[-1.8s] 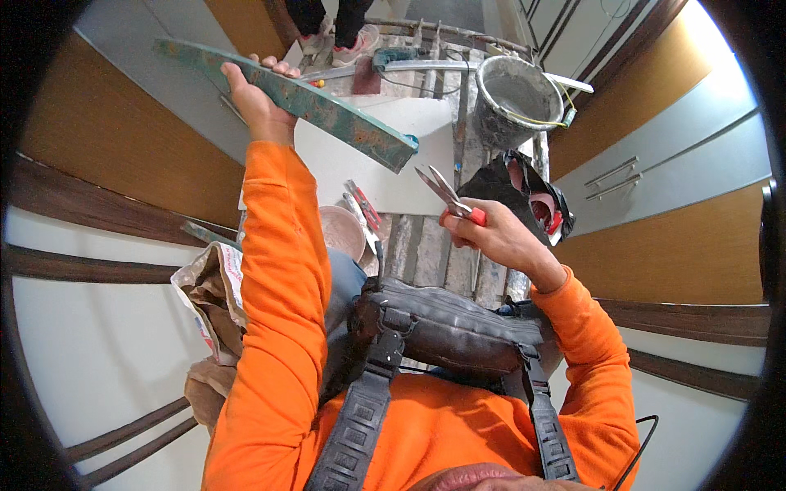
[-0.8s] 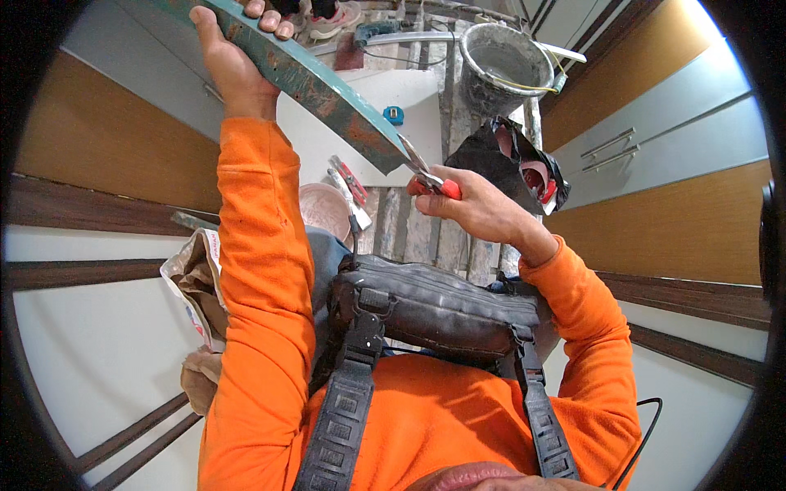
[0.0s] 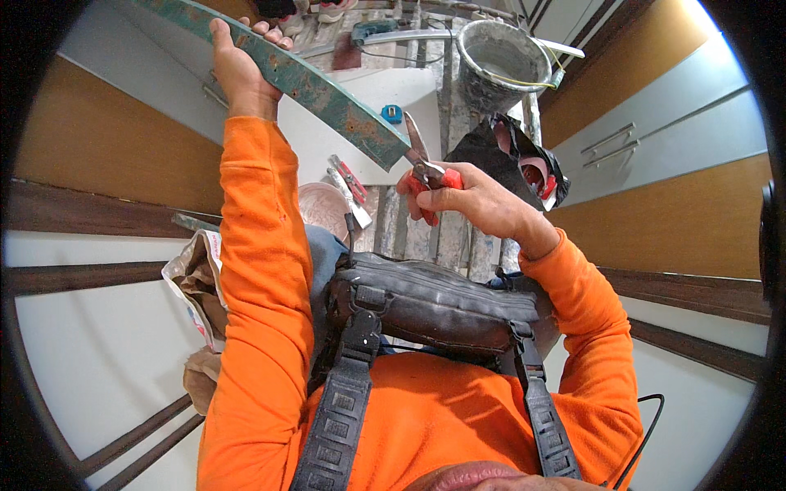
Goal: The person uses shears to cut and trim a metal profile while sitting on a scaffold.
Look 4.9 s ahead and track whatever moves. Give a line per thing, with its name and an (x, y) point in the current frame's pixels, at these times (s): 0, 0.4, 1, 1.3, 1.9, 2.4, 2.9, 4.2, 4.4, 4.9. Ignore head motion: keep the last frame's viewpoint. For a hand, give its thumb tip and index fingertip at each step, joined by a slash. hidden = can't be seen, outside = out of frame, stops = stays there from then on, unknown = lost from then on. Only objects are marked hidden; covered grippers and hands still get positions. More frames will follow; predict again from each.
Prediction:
green metal profile: (282, 69) (287, 71) (272, 66) (272, 69) (275, 67) (286, 62) (308, 49) (293, 55) (290, 56) (308, 52)
red-handled shears: (426, 171) (428, 175) (424, 183) (420, 188) (421, 184) (424, 172) (429, 160) (432, 176) (430, 176) (428, 165)
left hand: (213, 29)/(246, 24) (217, 29)/(252, 23) (176, 30)/(223, 4) (178, 29)/(225, 6) (190, 23)/(231, 5) (206, 16)/(242, 7) (239, 9)/(274, 10) (207, 23)/outside (204, 22)/outside (230, 8)/(274, 1)
right hand: (419, 203)/(404, 196) (420, 207)/(417, 210) (412, 206)/(420, 218) (406, 212)/(414, 223) (406, 206)/(419, 221) (408, 191)/(428, 213) (414, 178)/(429, 185) (416, 198)/(426, 214) (414, 198)/(426, 215) (412, 187)/(426, 201)

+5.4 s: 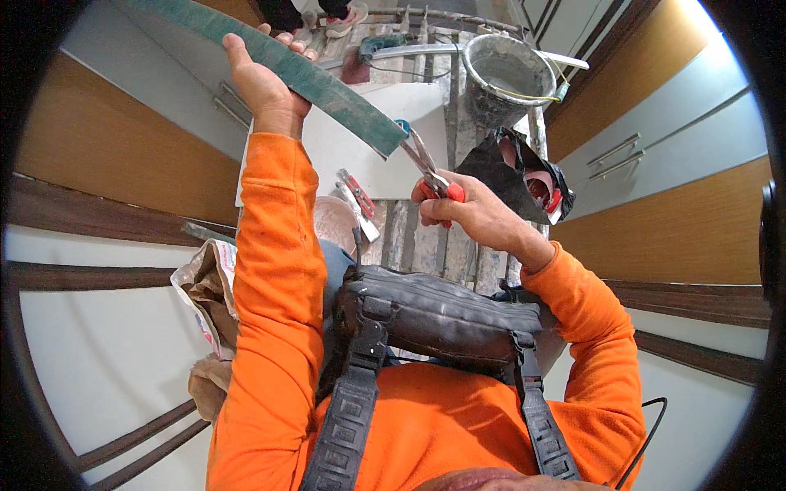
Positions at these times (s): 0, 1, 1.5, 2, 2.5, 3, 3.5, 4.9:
green metal profile: (292, 71) (311, 74) (316, 74) (331, 63) (304, 73) (317, 78) (317, 78) (327, 81)
left hand: (227, 42)/(270, 30) (223, 33)/(280, 7) (233, 16)/outside (255, 15)/(297, 7) (234, 41)/(285, 29) (242, 31)/(297, 20) (234, 25)/(288, 9) (246, 23)/(296, 13)
right hand: (425, 209)/(421, 205) (416, 211)/(432, 233) (415, 207)/(427, 224) (423, 195)/(437, 202) (427, 208)/(428, 208) (424, 212)/(427, 222) (416, 213)/(428, 230) (412, 211)/(435, 236)

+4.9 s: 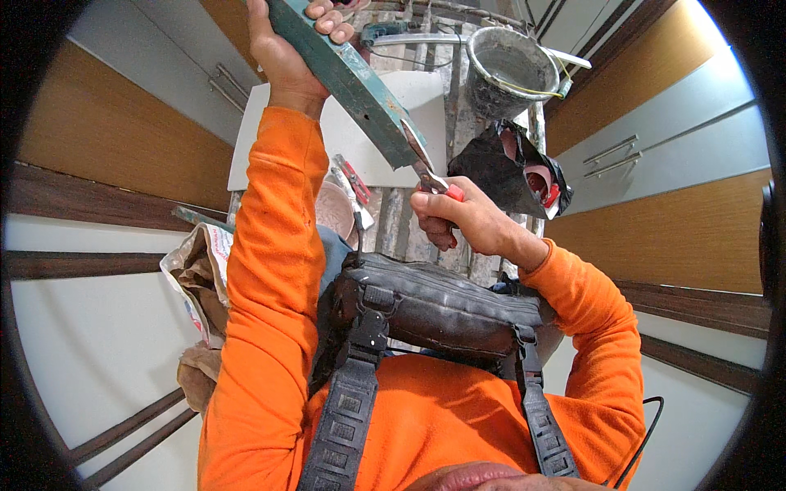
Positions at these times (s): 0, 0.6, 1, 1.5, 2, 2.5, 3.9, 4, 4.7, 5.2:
green metal profile: (332, 61) (330, 56) (321, 55) (266, 54) (277, 36) (303, 58) (296, 60) (298, 61) (312, 61) (314, 59)
red-handled shears: (432, 180) (447, 170) (438, 173) (457, 161) (465, 155) (474, 137) (454, 133) (459, 133) (450, 129) (436, 147)
left hand: outside (233, 10)/outside (222, 14)/outside (211, 47)/(266, 21) (232, 34)/(277, 20) (253, 29)/(282, 31) (248, 35)/(282, 29) (248, 37)/(281, 30) (257, 25)/(293, 22) (268, 11)/(308, 19)
right hand: (413, 198)/(435, 224) (428, 186)/(435, 206) (417, 192)/(428, 203) (451, 188)/(453, 166) (456, 180)/(455, 162) (457, 156)/(457, 135) (462, 150)/(467, 112) (465, 150)/(470, 112) (465, 132)/(471, 104) (449, 159)/(452, 135)

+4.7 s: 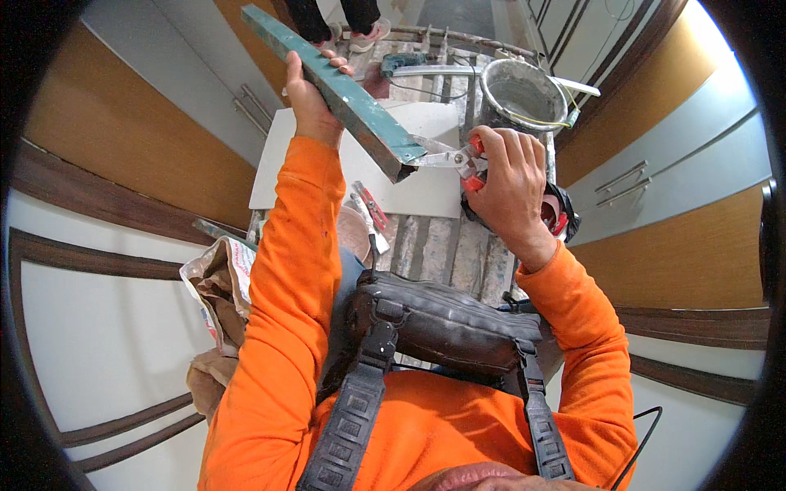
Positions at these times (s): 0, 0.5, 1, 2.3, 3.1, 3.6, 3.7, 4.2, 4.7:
green metal profile: (336, 92) (338, 90) (330, 95) (341, 92) (351, 93) (373, 107) (372, 106) (337, 96) (345, 99)
red-handled shears: (461, 160) (448, 177) (455, 167) (451, 168) (443, 189) (437, 210) (436, 208) (467, 158) (454, 168)
left hand: (286, 54)/(319, 53) (297, 43)/(333, 52) (298, 53)/(314, 59) (330, 54)/(332, 58) (355, 54)/(353, 59) (384, 57)/(383, 62) (372, 56)/(375, 62) (324, 54)/(338, 68) (333, 58)/(335, 61)
right hand: (475, 163)/(479, 137) (460, 188)/(463, 165) (470, 171)/(472, 143) (468, 175)/(472, 161) (455, 201)/(457, 183) (442, 238)/(446, 226) (439, 234)/(440, 219) (467, 175)/(471, 146) (470, 175)/(470, 149)

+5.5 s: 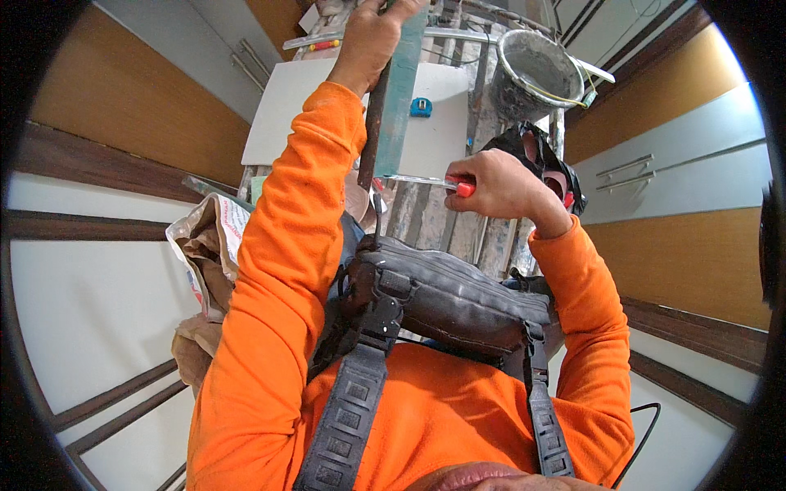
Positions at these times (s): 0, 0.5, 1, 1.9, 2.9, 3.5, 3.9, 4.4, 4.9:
green metal profile: (398, 61) (333, 48) (345, 48) (358, 55) (374, 39) (366, 71) (408, 84) (416, 89) (389, 65)
red-handled shears: (442, 183) (489, 117) (457, 100) (445, 109) (509, 37) (480, 81) (456, 89) (461, 92) (484, 61)
left hand: outside outside/(318, 8) (339, 14)/(350, 29) (343, 21)/(352, 32) (333, 22)/(351, 17) (362, 28)/(362, 35) (400, 29)/(402, 39) (417, 50)/(417, 50) (390, 33)/(399, 38)
right hand: (456, 201)/(460, 186) (479, 141)/(483, 121) (446, 121)/(444, 107) (432, 124)/(437, 136) (488, 47)/(512, 40) (470, 101)/(468, 83) (448, 116)/(448, 98) (450, 120)/(455, 102) (486, 78)/(502, 56)

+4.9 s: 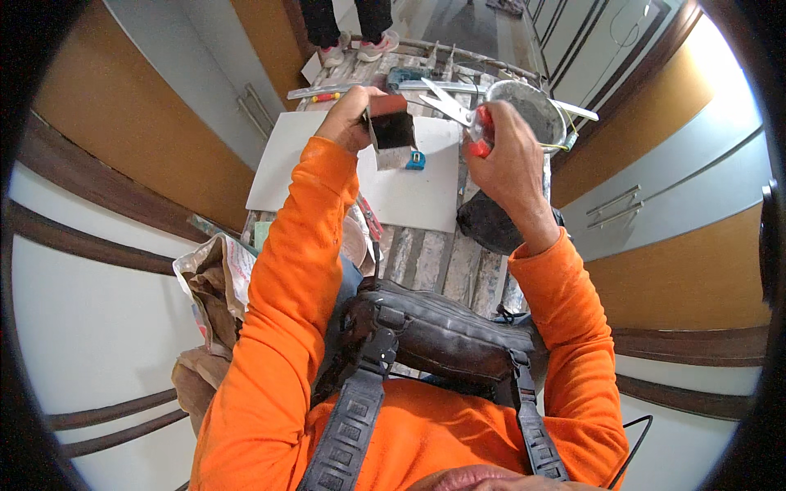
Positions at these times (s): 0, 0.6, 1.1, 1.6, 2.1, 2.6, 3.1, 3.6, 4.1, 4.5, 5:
green metal profile: (386, 124) (385, 116) (360, 98) (364, 99) (371, 103) (367, 103) (369, 103) (361, 108) (330, 94) (366, 106) (362, 104)
red-handled shears: (468, 120) (442, 100) (458, 115) (449, 113) (461, 117) (454, 114) (464, 97) (449, 95) (469, 132) (505, 95) (457, 93)
left hand: (387, 94)/(395, 98) (373, 79)/(387, 80) (336, 78)/(342, 76) (340, 79)/(345, 78) (343, 82)/(356, 78) (341, 82)/(353, 79) (353, 76)/(360, 76) (338, 80)/(341, 83) (313, 74)/(273, 88) (354, 79)/(356, 81) (353, 78)/(358, 80)
right hand: (469, 136)/(483, 115) (462, 100)/(469, 77) (457, 136)/(472, 112) (452, 130)/(466, 108) (464, 130)/(476, 116) (454, 129)/(469, 115) (463, 118)/(478, 88) (460, 115)/(467, 92) (468, 147)/(479, 125) (474, 94)/(489, 69) (456, 100)/(470, 80)

